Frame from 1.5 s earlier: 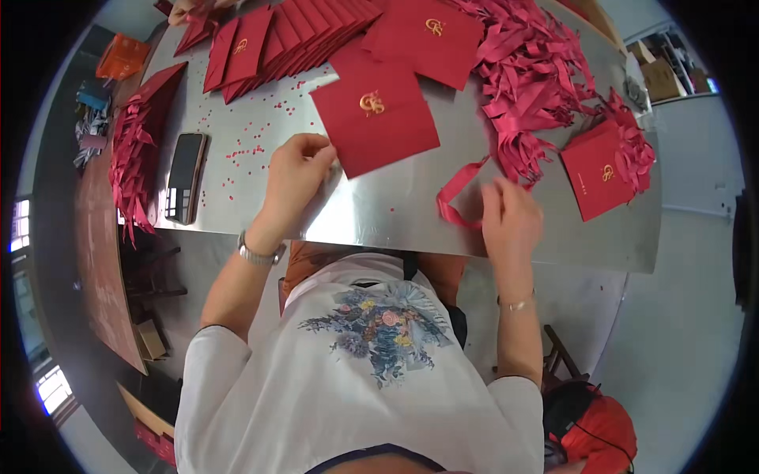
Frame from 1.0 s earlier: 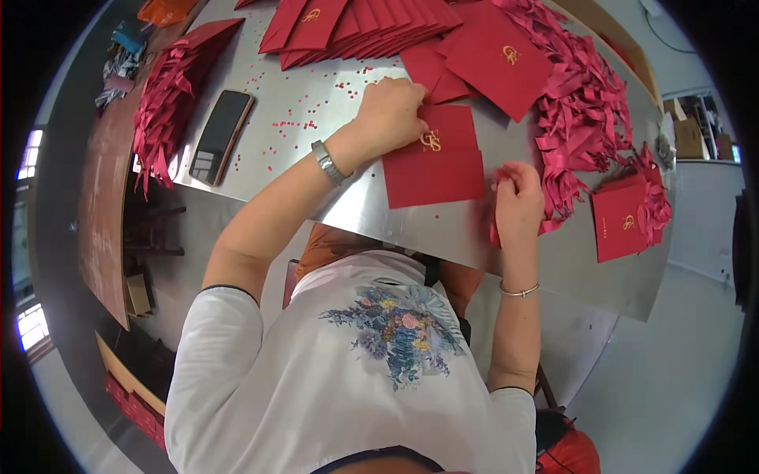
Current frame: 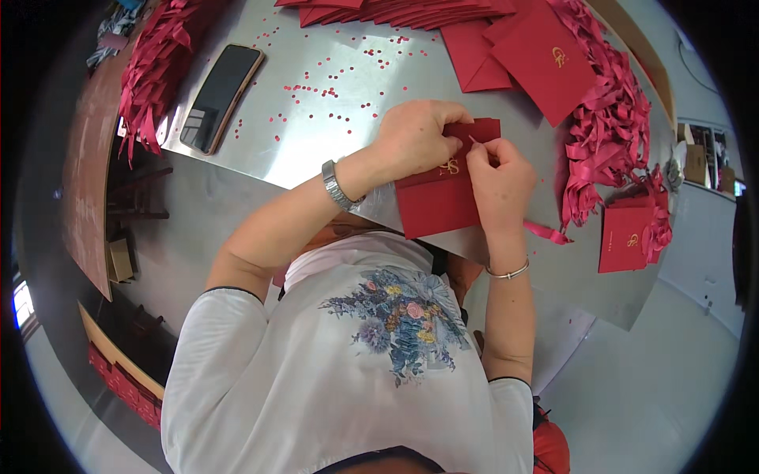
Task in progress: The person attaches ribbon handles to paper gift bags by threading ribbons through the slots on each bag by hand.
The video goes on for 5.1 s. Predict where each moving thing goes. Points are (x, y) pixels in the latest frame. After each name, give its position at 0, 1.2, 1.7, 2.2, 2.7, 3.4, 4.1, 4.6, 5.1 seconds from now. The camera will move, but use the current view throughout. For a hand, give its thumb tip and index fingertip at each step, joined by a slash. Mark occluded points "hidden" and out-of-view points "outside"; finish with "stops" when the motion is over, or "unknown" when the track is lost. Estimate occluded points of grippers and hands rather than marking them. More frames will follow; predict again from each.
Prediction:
red paper gift bag with gold logo: (446, 180) (438, 185) (436, 185) (435, 188) (439, 195) (437, 196) (462, 173) (470, 180) (468, 188)
pink satin ribbon: (536, 230) (533, 235) (528, 230) (543, 233) (538, 227) (470, 166) (513, 190) (502, 182) (498, 149)
left hand: (458, 143)/(463, 126) (454, 143)/(461, 131) (451, 143)/(459, 132) (450, 145)/(461, 133) (456, 143)/(464, 147) (374, 107)/(372, 93) (415, 142)/(409, 127) (430, 143)/(428, 128) (432, 151)/(434, 139)
right hand: (477, 145)/(480, 152) (473, 147)/(481, 157) (465, 140)/(476, 161) (464, 139)/(479, 150) (465, 156)/(476, 163) (465, 170)/(475, 165) (535, 276)/(554, 246) (481, 240)/(491, 225) (448, 172)/(458, 165)

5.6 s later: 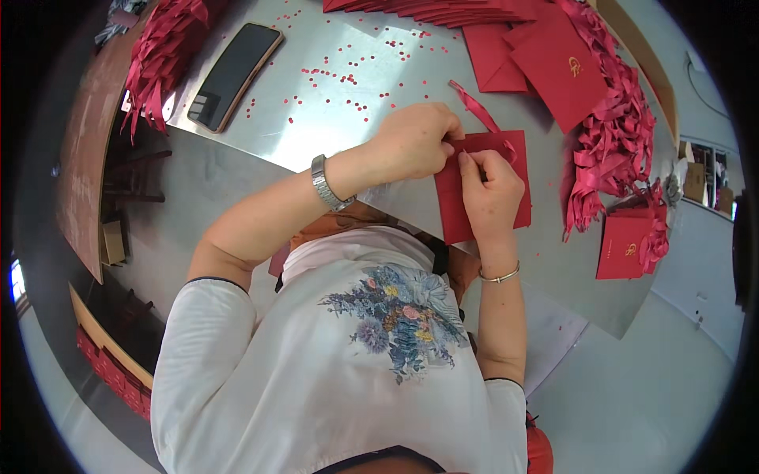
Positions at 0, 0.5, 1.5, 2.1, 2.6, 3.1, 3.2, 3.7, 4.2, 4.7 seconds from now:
red paper gift bag with gold logo: (479, 187) (478, 185) (473, 183) (472, 182) hidden hidden hidden (465, 172) (462, 179) (487, 180)
pink satin ribbon: (509, 149) (504, 143) (486, 125) (465, 181) (462, 161) (458, 135) (457, 133) (451, 133) (457, 137) (486, 132)
left hand: (446, 150)/(450, 140) (440, 149)/(447, 142) (440, 138)/(454, 139) (431, 140)/(434, 138) (409, 84)/(418, 80) (399, 38)/(403, 34) (405, 37)/(410, 30) (454, 79)/(455, 77) (456, 124)/(449, 113) (479, 141)/(474, 129)
right hand: (463, 155)/(469, 160) (459, 149)/(466, 153) (444, 150)/(462, 156) (467, 193)/(484, 176) unknown

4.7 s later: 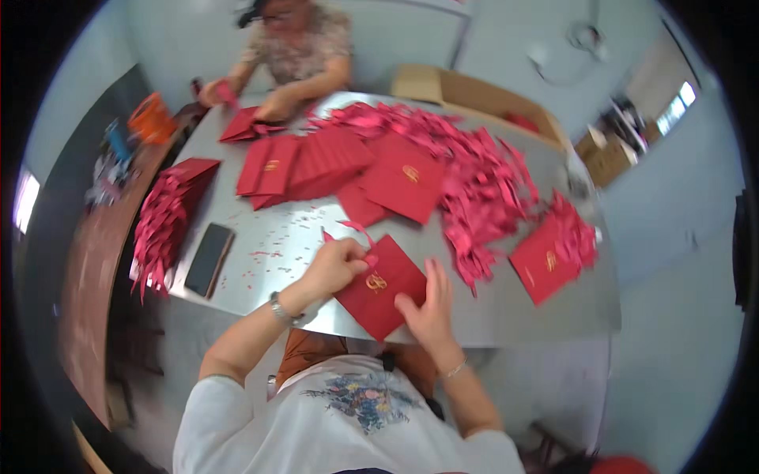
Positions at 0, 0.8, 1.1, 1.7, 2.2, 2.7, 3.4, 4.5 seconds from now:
red paper gift bag with gold logo: (381, 288) (400, 285) (403, 290) (380, 297) (373, 302) (372, 305) (369, 312) (369, 312)
pink satin ribbon: (366, 257) (379, 245) (381, 248) (351, 239) (332, 243) (339, 245) hidden (345, 271)
pink satin ribbon: hidden hidden (455, 247) (415, 278) (447, 270) (440, 263) (436, 265) (404, 289)
left hand: (364, 265)/(360, 260) (374, 266)/(378, 256) (386, 267)/(382, 256) (366, 274)/(367, 261) (371, 274)/(370, 264) (368, 275)/(370, 266) (367, 264)/(373, 262) (337, 291)/(331, 284)
right hand: (396, 297)/(427, 261) (410, 289)/(413, 273) (457, 251)/(460, 244) (427, 277)/(436, 266) (388, 271)/(390, 267) (384, 269)/(387, 269) (376, 279)/(382, 269) (427, 305)/(425, 280)

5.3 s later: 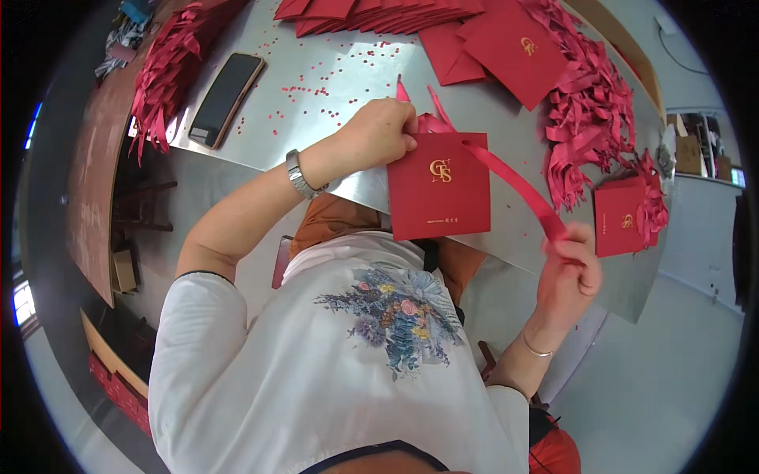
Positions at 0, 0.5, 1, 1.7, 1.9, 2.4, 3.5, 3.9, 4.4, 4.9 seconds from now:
red paper gift bag with gold logo: (439, 185) (436, 200) (434, 201) (430, 199) (430, 199) (433, 193) (435, 186) (433, 186) (434, 186) (433, 176)
pink satin ribbon: (429, 123) (433, 136) (432, 137) (428, 134) (431, 134) (423, 127) (414, 125) (418, 125) (418, 125) (413, 114)
pink satin ribbon: (517, 184) (476, 171) (472, 165) (468, 160) (470, 160) (464, 151) (463, 147) (463, 147) (457, 142) (463, 137)
left hand: (410, 144)/(406, 132) (410, 164)/(414, 150) (404, 163)/(407, 157) (402, 159)/(411, 153) (403, 160)/(414, 153) (400, 161)/(405, 152) (398, 150)/(403, 146) (391, 151)/(404, 148) (393, 155)/(405, 149) (394, 148)/(401, 138)
right hand: (551, 261)/(555, 245) (426, 176)/(431, 177) (421, 171)/(427, 177) (419, 171)/(422, 177) (419, 169)/(423, 176) (416, 161)/(425, 173) (420, 164)/(428, 171) (414, 164)/(423, 173) (411, 160)/(419, 172) (416, 158)/(423, 163)

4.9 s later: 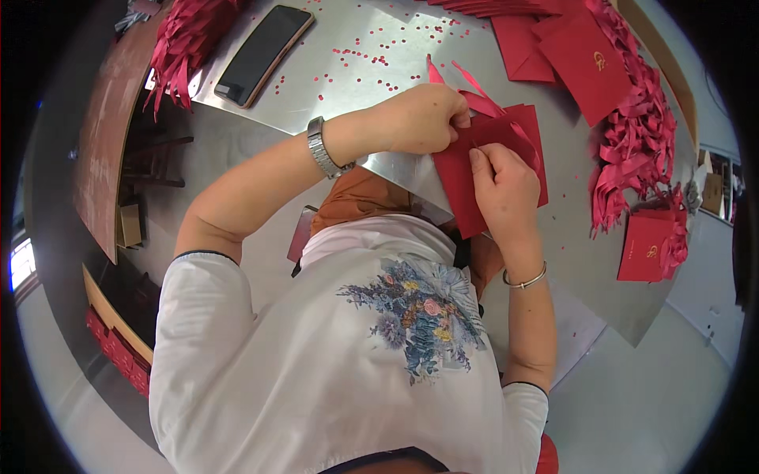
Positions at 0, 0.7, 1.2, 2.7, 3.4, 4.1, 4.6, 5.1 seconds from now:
red paper gift bag with gold logo: (486, 172) (479, 173) (474, 171) (499, 164) (489, 154) stops
pink satin ribbon: (476, 103) (477, 105) (477, 103) (483, 101) (463, 94) (455, 95) (446, 101) (445, 94)
pink satin ribbon: (525, 139) (522, 137) (518, 134) (534, 148) (513, 180) (470, 125) (457, 123) (460, 115)
left hand: (449, 135)/(457, 126) (444, 128)/(465, 123) (445, 126)/(464, 120) (444, 123)/(453, 125) (434, 122)/(438, 121) (386, 37)/(395, 17) (436, 65)/(441, 65) (420, 125)/(397, 118)
right hand: (473, 151)/(478, 157) (463, 148)/(470, 157) (463, 143)/(467, 153) (485, 179)/(494, 173) (512, 184)/(506, 178) (484, 183)/(479, 173) (484, 180)/(479, 173) (485, 178)/(486, 170)

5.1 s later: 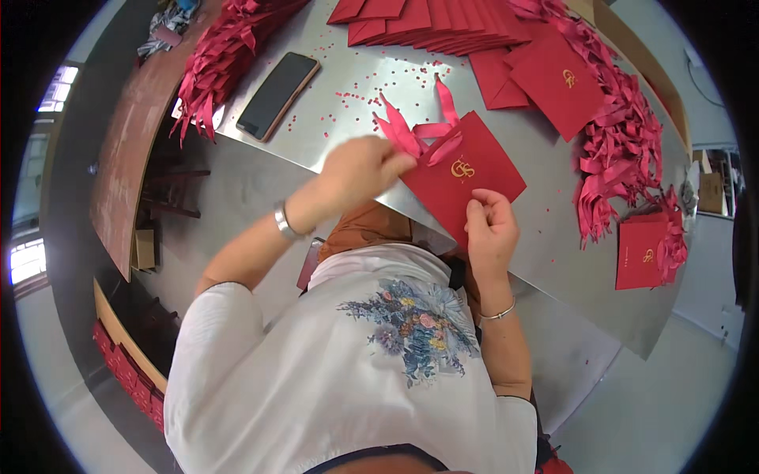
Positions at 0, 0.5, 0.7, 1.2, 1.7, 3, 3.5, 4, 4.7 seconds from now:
red paper gift bag with gold logo: (464, 178) (514, 209) (598, 249) (607, 272) (614, 282) (637, 260) stops
pink satin ribbon: (431, 130) (530, 138) (618, 207) (619, 227) (617, 224) hidden hidden hidden hidden
pink satin ribbon: (445, 148) (522, 157) (602, 223) (604, 250) (627, 260) hidden hidden hidden hidden
red paper gift bag with gold logo: (557, 85) (557, 85) (557, 85) (557, 85) (557, 85) (556, 90) (491, 160) (486, 167) (469, 187)
pink satin ribbon: hidden hidden hidden hidden hidden hidden hidden (602, 168) (538, 157)
left hand: (410, 159)/(391, 154) (476, 145)/(483, 145) (520, 188)/(522, 175) (607, 231)/(621, 203) (603, 176)/(628, 165) (471, 186)/(486, 174) (490, 145)/(498, 119) (483, 155)/(495, 132) (481, 162)/(491, 148)
right hand: (470, 202)/(471, 196) (551, 218)/(564, 206) (600, 275)/(610, 266) (610, 296)/(619, 290) (616, 300)/(624, 293) (549, 141)/(555, 110) (529, 202)/(529, 179) (605, 167)/(607, 161) (501, 166)/(501, 173)

